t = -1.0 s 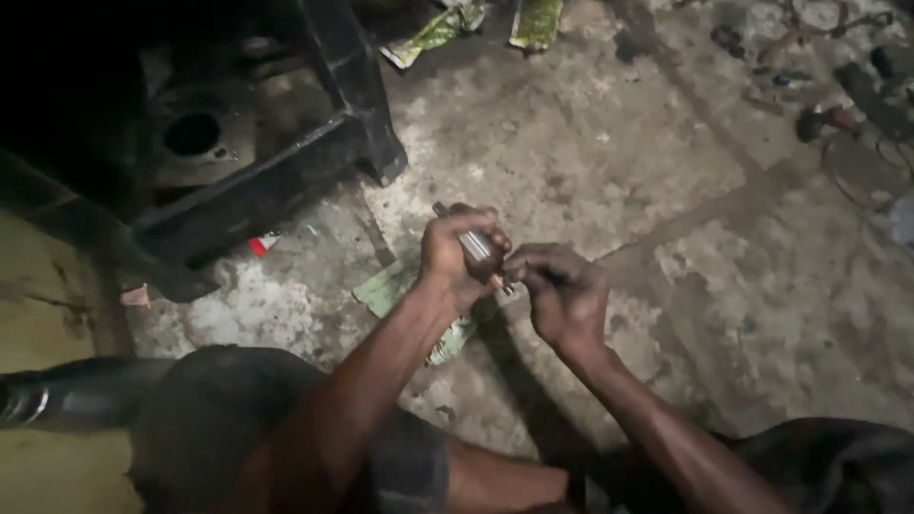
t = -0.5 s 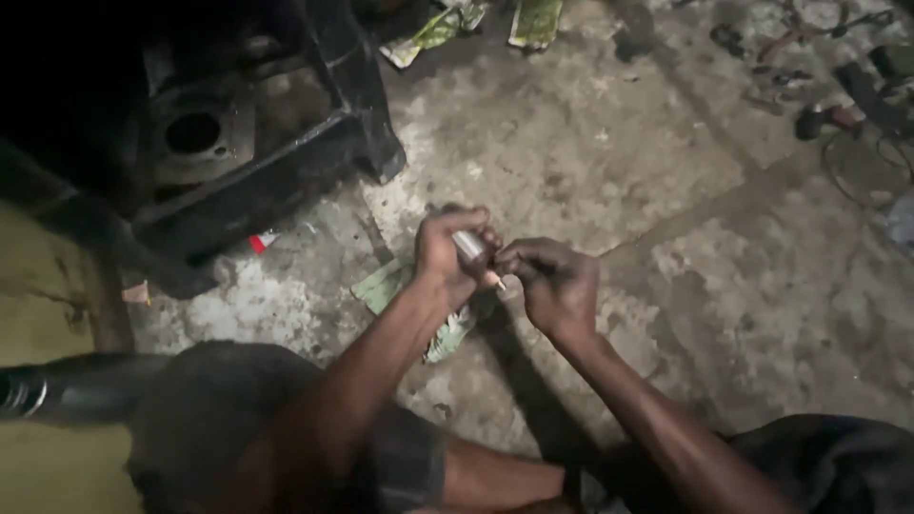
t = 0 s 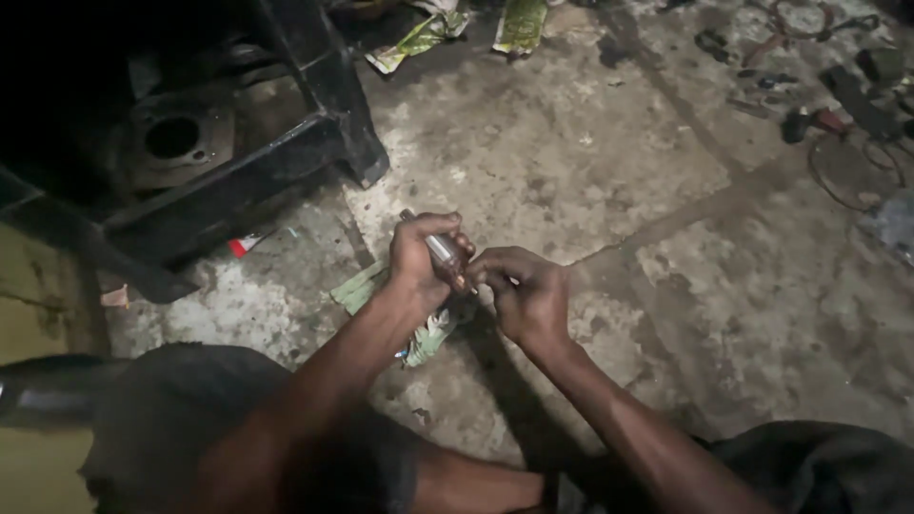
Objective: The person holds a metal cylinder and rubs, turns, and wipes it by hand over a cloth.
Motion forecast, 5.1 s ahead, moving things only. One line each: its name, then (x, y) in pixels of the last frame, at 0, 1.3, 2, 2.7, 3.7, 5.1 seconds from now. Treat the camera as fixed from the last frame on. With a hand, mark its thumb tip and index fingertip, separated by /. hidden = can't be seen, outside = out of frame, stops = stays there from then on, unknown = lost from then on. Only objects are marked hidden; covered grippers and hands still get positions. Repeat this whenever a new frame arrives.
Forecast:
left hand: (451, 220)/(450, 227) (462, 223)/(465, 229) (463, 213)/(462, 220) (464, 211)/(464, 224) (464, 219)/(468, 227) (449, 219)/(454, 226)
right hand: (493, 271)/(483, 264) (499, 279)/(477, 271) (503, 279)/(481, 271) (509, 263)/(492, 255) (509, 269)/(492, 259) (473, 265)/(471, 254)

